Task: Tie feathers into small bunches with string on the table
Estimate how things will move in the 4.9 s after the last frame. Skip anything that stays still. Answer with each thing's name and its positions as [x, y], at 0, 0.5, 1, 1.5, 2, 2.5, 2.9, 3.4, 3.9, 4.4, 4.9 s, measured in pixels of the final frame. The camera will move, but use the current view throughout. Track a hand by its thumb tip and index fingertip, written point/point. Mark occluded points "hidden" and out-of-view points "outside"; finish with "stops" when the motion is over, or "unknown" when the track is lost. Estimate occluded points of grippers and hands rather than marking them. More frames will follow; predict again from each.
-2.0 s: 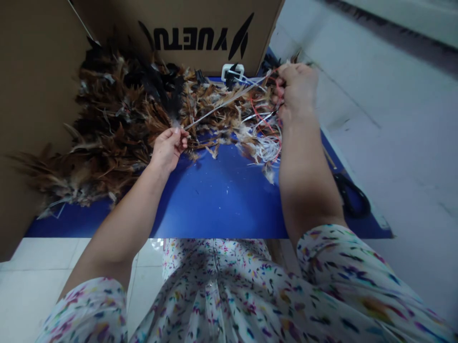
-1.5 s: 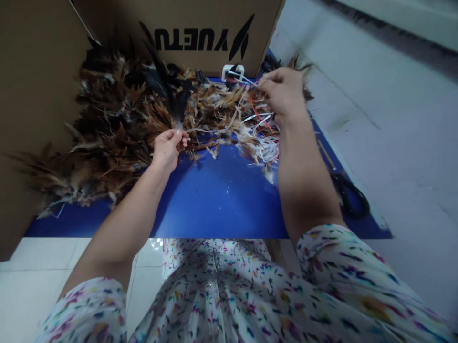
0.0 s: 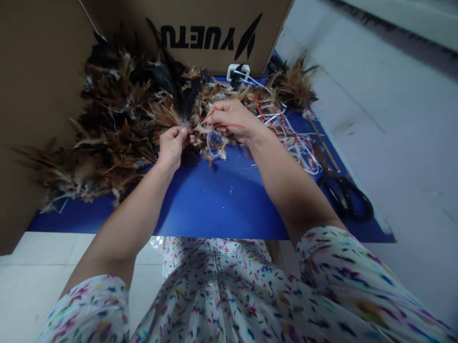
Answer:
bunch of long black feathers: [180, 95] [174, 97] [174, 97] [171, 100] [165, 98] [167, 98] [163, 98] [157, 100] [153, 97] [164, 92] [170, 91]
red and white string with feather scraps: [213, 133] [214, 143] [209, 147] [209, 151] stops
left hand: [186, 129]/[189, 133] [181, 128]/[184, 132] [183, 128]/[185, 130] [182, 128]/[184, 130] [179, 125]/[182, 127] [181, 126]/[183, 128] [178, 125]/[178, 127] [174, 123]/[173, 125] [174, 124]/[174, 124] [180, 123]/[181, 126] [183, 125]/[186, 128]
right hand: [200, 119]/[211, 121] [208, 131]/[206, 128] [201, 135]/[197, 134] [196, 146]/[194, 144] [191, 144]/[187, 136] [197, 146]/[196, 144] [199, 148]/[198, 145] [199, 147]/[198, 144] [191, 149]/[191, 139] [194, 148]/[194, 138] [189, 137]/[193, 135]

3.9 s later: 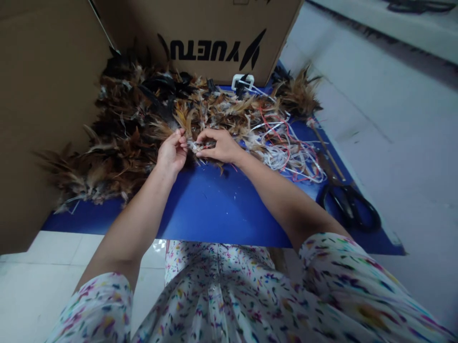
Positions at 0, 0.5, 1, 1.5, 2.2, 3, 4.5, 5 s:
bunch of long black feathers: [163, 107] [173, 102] [179, 101] [172, 106] [152, 107] [165, 97] [154, 102] [161, 103]
left hand: [181, 131]/[181, 131] [187, 130]/[188, 133] [190, 132]/[193, 135] [185, 132]/[188, 134] [171, 128]/[174, 129] [186, 126]/[187, 131] [178, 124]/[179, 127] [181, 128]/[183, 129]
right hand: [197, 155]/[198, 145] [200, 154]/[200, 145] [195, 144]/[199, 142] [201, 150]/[201, 149] [207, 143]/[208, 144] [197, 143]/[197, 141] [203, 141]/[198, 133] [200, 144]/[200, 144]

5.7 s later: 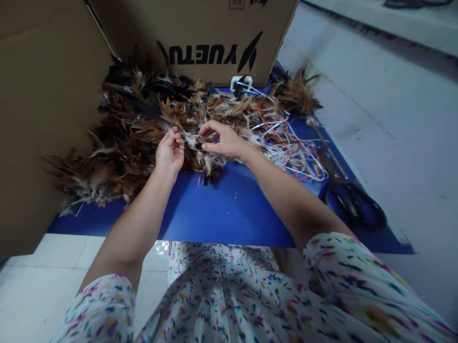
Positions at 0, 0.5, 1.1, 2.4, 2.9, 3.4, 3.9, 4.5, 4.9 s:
bunch of long black feathers: [150, 108] [158, 107] [163, 110] [151, 111] [149, 110] [153, 110] [162, 99] [151, 101] [147, 73]
left hand: [173, 130]/[173, 129] [179, 131]/[181, 132] [182, 133]/[184, 133] [172, 129]/[174, 130] [171, 129]/[173, 126] [175, 129]/[176, 129] [183, 125]/[183, 130] [170, 121]/[171, 129] [166, 115]/[168, 123]
right hand: [203, 146]/[200, 137] [198, 146]/[199, 147] [199, 146]/[199, 148] [192, 146]/[195, 145] [196, 147]/[199, 149] [193, 142]/[200, 139] [192, 143]/[199, 141] [200, 124]/[209, 129] [202, 120]/[210, 124]

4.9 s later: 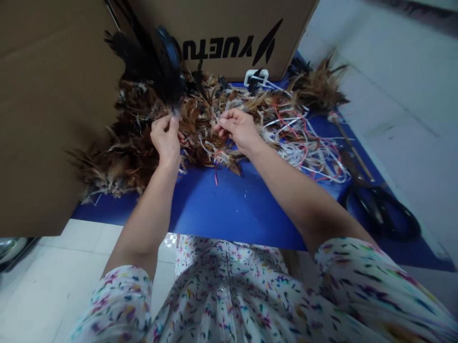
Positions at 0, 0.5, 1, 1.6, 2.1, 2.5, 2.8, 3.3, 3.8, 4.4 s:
bunch of long black feathers: [161, 69] [181, 92] [160, 91] [168, 96] [163, 67] [225, 76] [276, 98] [290, 135] [291, 138] [280, 138]
red and white string with feather scraps: [218, 152] [216, 157] [217, 162] [268, 125] hidden hidden hidden hidden hidden hidden
left hand: [178, 111]/[180, 119] [196, 122]/[196, 128] [182, 113]/[186, 121] [183, 121]/[185, 127] [171, 113]/[173, 118] [209, 125]/[206, 128] [229, 143]/[229, 149] [244, 163]/[240, 175] [240, 168]/[245, 169] [236, 165]/[239, 165]
right hand: [214, 117]/[222, 120] [201, 136]/[209, 136] [214, 158]/[215, 149] [256, 114]/[258, 109] [215, 132]/[216, 132] [208, 134]/[216, 129] [223, 145]/[224, 134] [240, 158]/[244, 162] [244, 156]/[247, 165] [239, 149]/[244, 166]

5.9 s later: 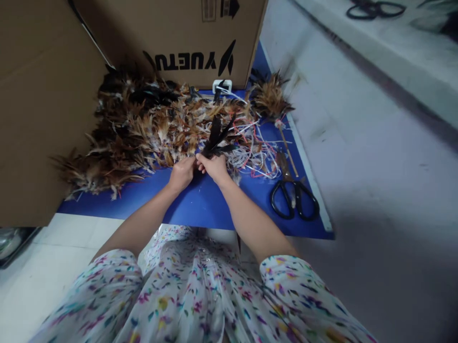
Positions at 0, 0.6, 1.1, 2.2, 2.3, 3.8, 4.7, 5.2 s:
bunch of long black feathers: [216, 139] [187, 119] [160, 102] [145, 102] [145, 100] [117, 98] [145, 97] [154, 100]
left hand: [193, 162]/[197, 167] [181, 149]/[184, 156] [168, 136]/[173, 144] [157, 130]/[164, 138] [157, 130]/[165, 137] [139, 128]/[150, 134] [159, 131]/[164, 138] [167, 134]/[171, 141]
right hand: [195, 155]/[198, 161] [200, 155]/[200, 154] [203, 159]/[202, 163] [196, 148]/[197, 150] [195, 145]/[196, 147] unknown

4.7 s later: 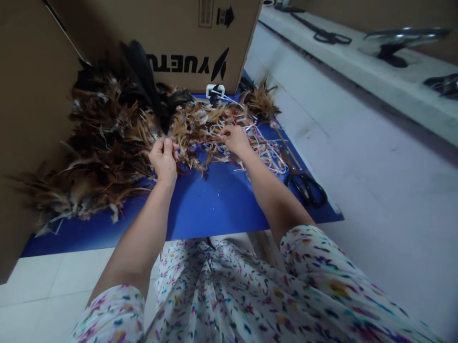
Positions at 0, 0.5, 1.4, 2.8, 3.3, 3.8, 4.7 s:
bunch of long black feathers: [154, 93] [164, 96] [165, 94] [186, 97] [189, 97] stops
left hand: [169, 133]/[173, 141] [177, 136]/[181, 144] [178, 135]/[182, 144] [191, 138]/[192, 147] [193, 140]/[194, 149] stops
right hand: [224, 136]/[219, 135] [219, 125]/[216, 128] [229, 124]/[223, 121] [254, 140]/[248, 135] [274, 171]/[268, 168] [280, 159]/[278, 161] [277, 138]/[278, 144]

